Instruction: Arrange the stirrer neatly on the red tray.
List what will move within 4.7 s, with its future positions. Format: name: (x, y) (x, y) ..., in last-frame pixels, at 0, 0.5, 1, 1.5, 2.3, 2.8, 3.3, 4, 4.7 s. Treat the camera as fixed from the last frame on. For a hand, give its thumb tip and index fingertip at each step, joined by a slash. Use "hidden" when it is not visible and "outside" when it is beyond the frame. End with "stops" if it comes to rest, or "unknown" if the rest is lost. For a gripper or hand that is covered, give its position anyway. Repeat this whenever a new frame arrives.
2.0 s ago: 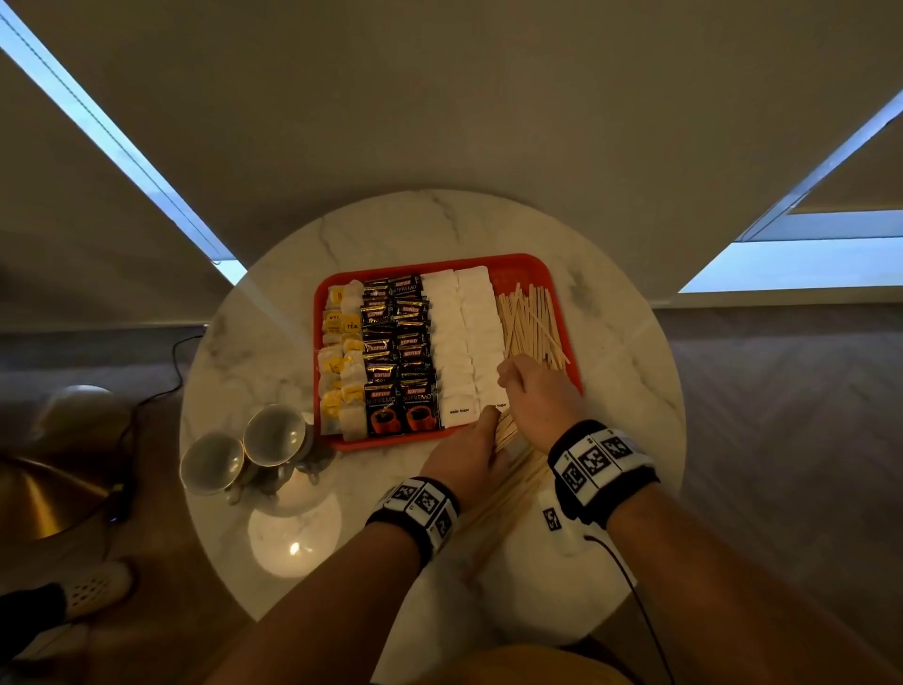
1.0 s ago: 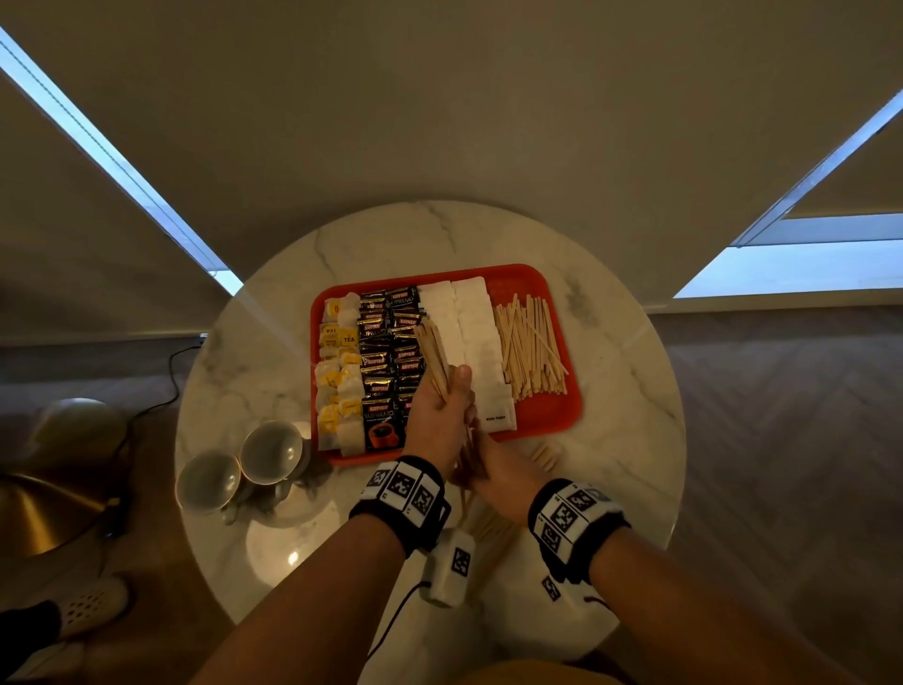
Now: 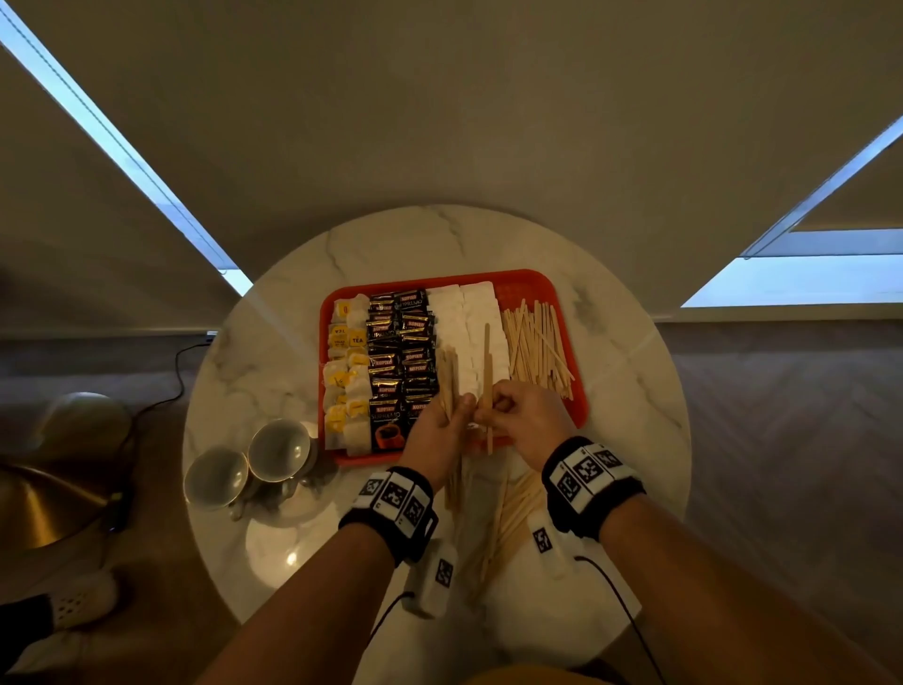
bunch of wooden stirrers: (451, 417) (457, 411) (444, 390) (443, 377) (482, 364) (488, 395) (491, 421) (492, 415) (528, 417)
left hand: (472, 388)/(481, 398) (467, 371)/(472, 378) (455, 362)/(460, 377) (450, 341)/(452, 355) (509, 362)/(508, 384) (492, 431)/(478, 450) (514, 438)/(499, 425) (450, 378)/(482, 413) (547, 426)/(543, 436)
right hand: (476, 413)/(481, 415) (470, 423)/(471, 427) (451, 454)/(455, 439) (463, 462)/(462, 465) (482, 446)/(480, 436) (490, 333)/(486, 313) (484, 388)/(495, 402) (505, 369)/(516, 387) (519, 371)/(533, 371)

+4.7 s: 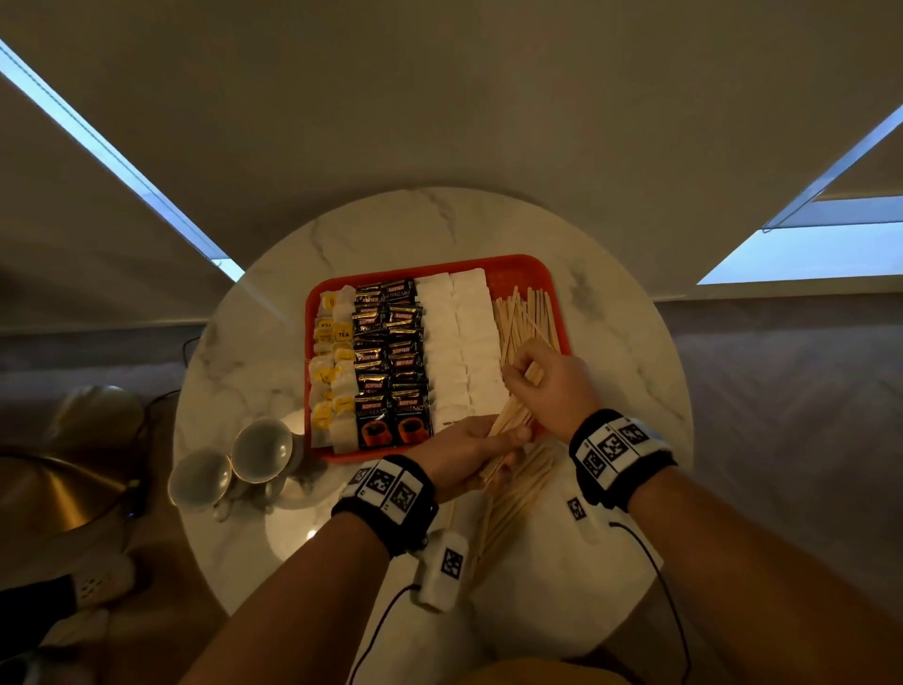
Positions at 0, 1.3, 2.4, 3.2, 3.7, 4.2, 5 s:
bunch of wooden stirrers: (512, 417) (532, 340) hidden hidden hidden hidden hidden
small bunch of wooden stirrers: (508, 506) (508, 506) (508, 506) (494, 500) stops
left hand: (530, 427)/(528, 436) (521, 336)/(503, 333) (509, 374)/(503, 373) (489, 513)/(484, 479) (477, 498)/(480, 473) (485, 504)/(485, 478) (483, 507)/(487, 479)
right hand: (503, 369)/(517, 368) (535, 324)/(547, 310) (542, 351)/(548, 333) (518, 501)/(492, 460) (514, 487)/(504, 469) (513, 490)/(502, 473) (513, 493)/(507, 476)

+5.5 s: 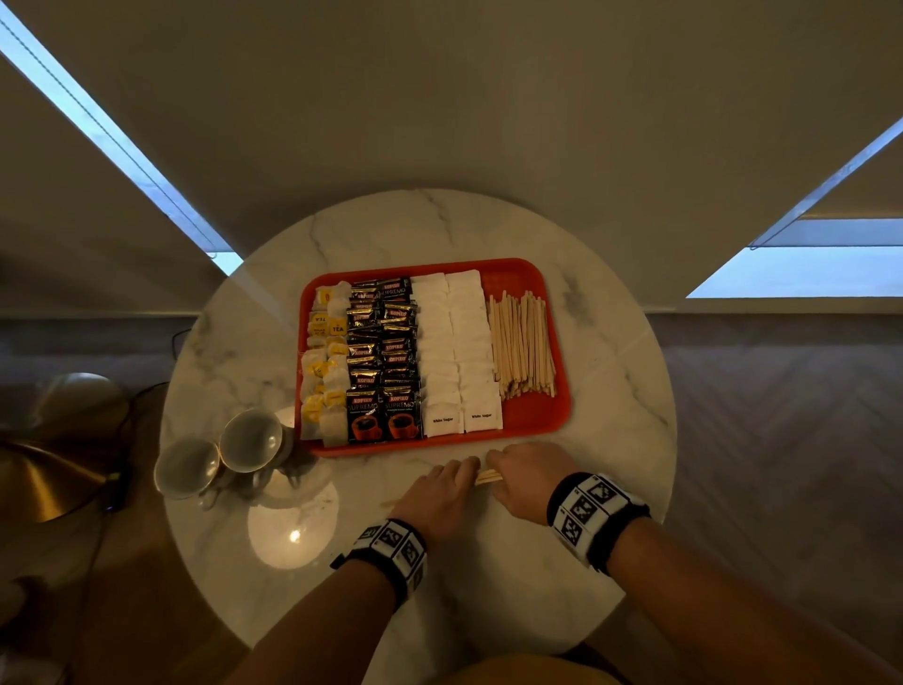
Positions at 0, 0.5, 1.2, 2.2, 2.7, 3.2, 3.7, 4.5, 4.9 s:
small bunch of wooden stirrers: (481, 477) (440, 433) (414, 414) (422, 400) (426, 391) (418, 383) (413, 380) (470, 432) (464, 411)
left hand: (470, 492)/(476, 461) (436, 447)/(433, 448) (425, 413)/(435, 412) (436, 392)/(447, 400) (444, 382)/(450, 397) (435, 375)/(446, 377) (429, 384)/(436, 383) (490, 449)/(473, 423) (396, 366)/(429, 394)
right hand: (491, 475)/(489, 461) (534, 428)/(527, 430) (465, 482)/(458, 475) (443, 444)/(441, 439) (448, 469)/(438, 474) (441, 479)/(443, 491) (448, 485)/(461, 495) (470, 398)/(488, 424) (514, 373)/(520, 404)

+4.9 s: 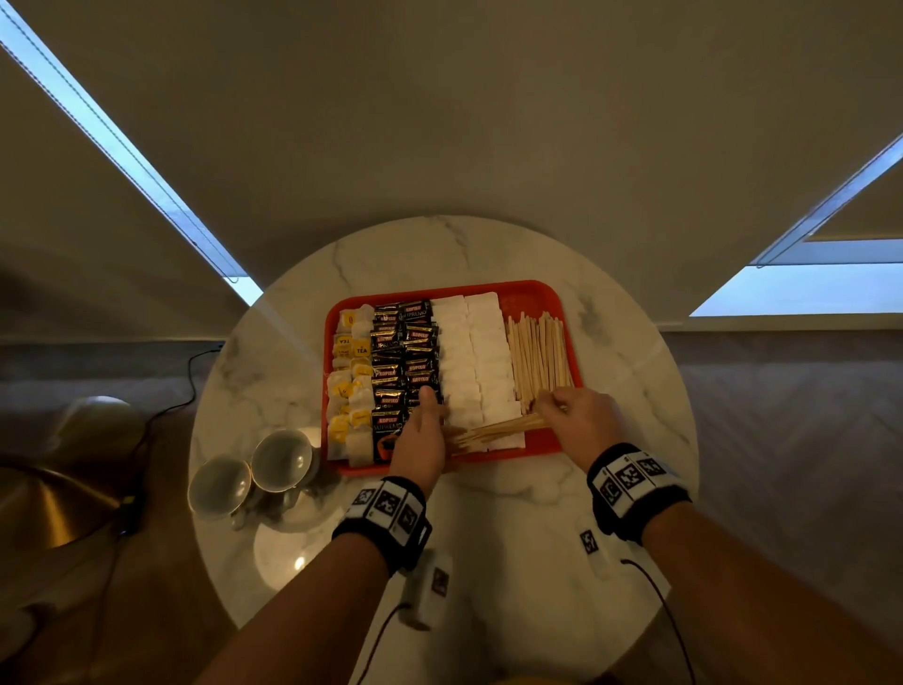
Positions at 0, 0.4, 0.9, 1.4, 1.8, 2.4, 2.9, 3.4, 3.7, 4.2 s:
small bunch of wooden stirrers: (494, 429) (489, 431) (514, 441) (506, 398) (543, 363) (543, 359) hidden hidden hidden hidden
left hand: (425, 386)/(455, 413) (473, 396)/(483, 422) (505, 429)/(514, 467) (496, 402)/(509, 437) (559, 391)/(546, 370) (536, 368)/(526, 352) (549, 369)/(529, 352) (553, 355)/(534, 342) (542, 313)/(530, 307) (563, 318)/(551, 315)
right hand: (539, 392)/(545, 422) (504, 396)/(516, 429) (511, 407)/(534, 435) (525, 384)/(538, 393) (547, 372)/(548, 392) (545, 350)/(553, 343) (553, 351)/(559, 336) (555, 353)/(561, 338) (572, 387)/(570, 382) (563, 450)/(559, 434)

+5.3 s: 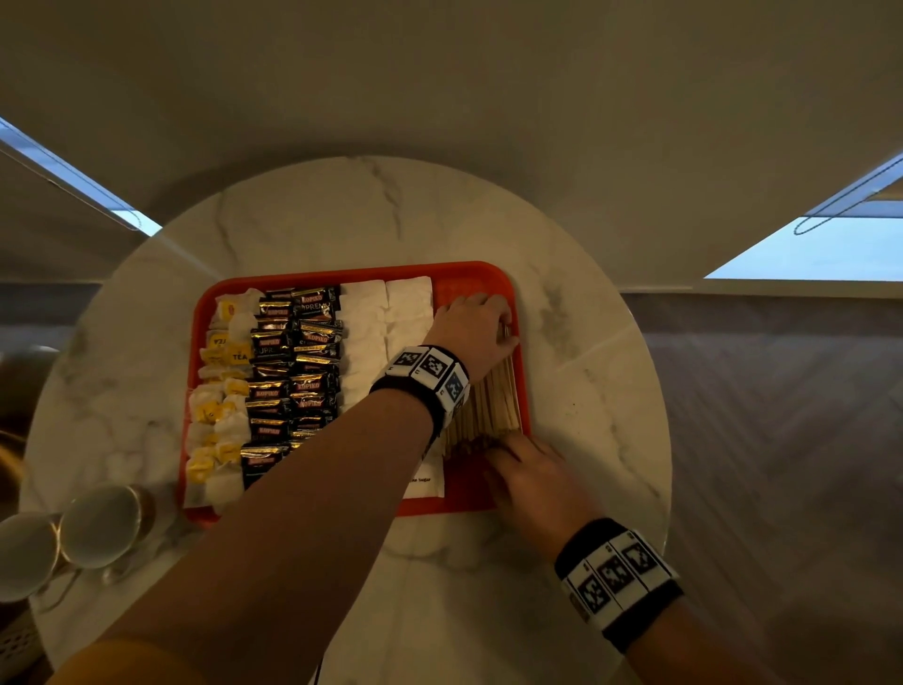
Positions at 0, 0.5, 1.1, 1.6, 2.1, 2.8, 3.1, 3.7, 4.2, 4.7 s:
pile of wooden stirrers: (483, 384) (485, 382) (485, 382) (485, 382) (485, 382) (480, 381) (480, 381) (477, 383) (418, 291) (418, 291)
left hand: (516, 337)/(506, 321) (516, 339)/(502, 319) (514, 338)/(501, 320) (513, 339)/(499, 320) (522, 342)/(502, 318) (484, 318)/(478, 313) (490, 319)/(482, 314) (450, 356)/(450, 341) (334, 509)/(336, 490) (321, 550)/(320, 525)
right hand: (489, 482)/(487, 466) (459, 497)/(450, 453) (455, 507)/(449, 457) (454, 500)/(446, 447) (483, 515)/(475, 485) (500, 390)/(512, 363) (508, 392)/(509, 372) (509, 396)/(513, 376) (514, 398)/(517, 380) (507, 411)/(510, 382)

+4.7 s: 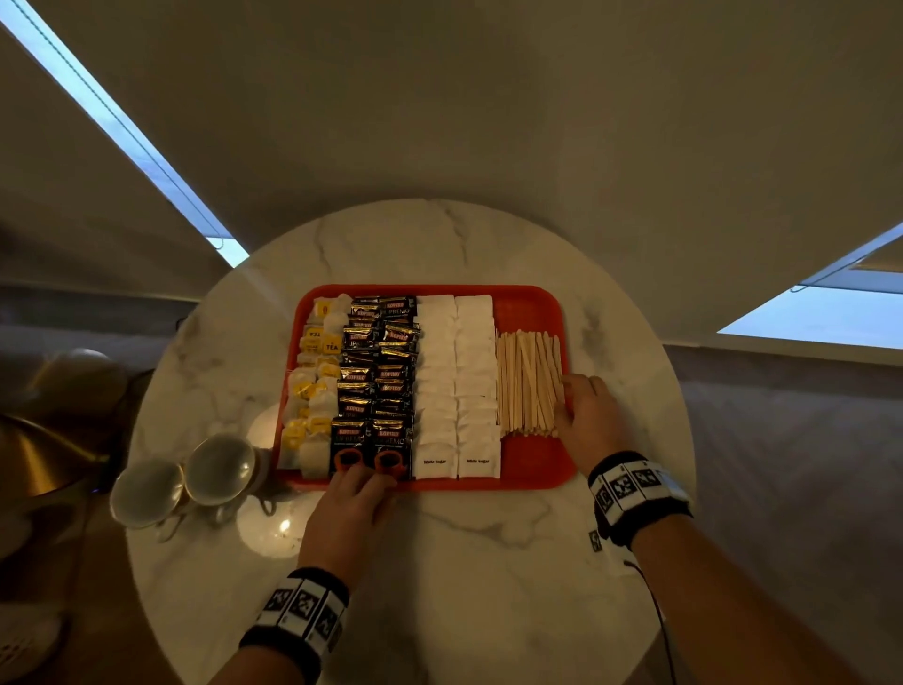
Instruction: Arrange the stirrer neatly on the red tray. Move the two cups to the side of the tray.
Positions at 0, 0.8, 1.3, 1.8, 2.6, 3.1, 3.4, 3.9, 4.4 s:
red tray: (426, 387) (409, 315) (392, 296) stops
white cup: (148, 493) (148, 493) (148, 493) (148, 493) (158, 480) (291, 431) (432, 359) (553, 300) (548, 291)
white cup: (222, 470) (222, 470) (222, 470) (222, 470) (226, 465) (365, 423) (506, 363) (607, 299) (606, 296)
left hand: (390, 517)/(392, 493) (353, 396)/(360, 383) (344, 377)/(346, 366) (198, 485)/(196, 484) (173, 506)/(188, 512) (309, 468)/(318, 475) (444, 396)/(448, 403) (554, 330)/(552, 334) (552, 316)/(545, 318)
right hand: (559, 403)/(560, 381) (501, 411)/(498, 398) (473, 388)/(476, 371) (284, 512)/(302, 514) (246, 495)/(255, 506) (394, 460)/(390, 476) (528, 407)/(522, 413) (614, 336)/(609, 343) (608, 329)/(604, 338)

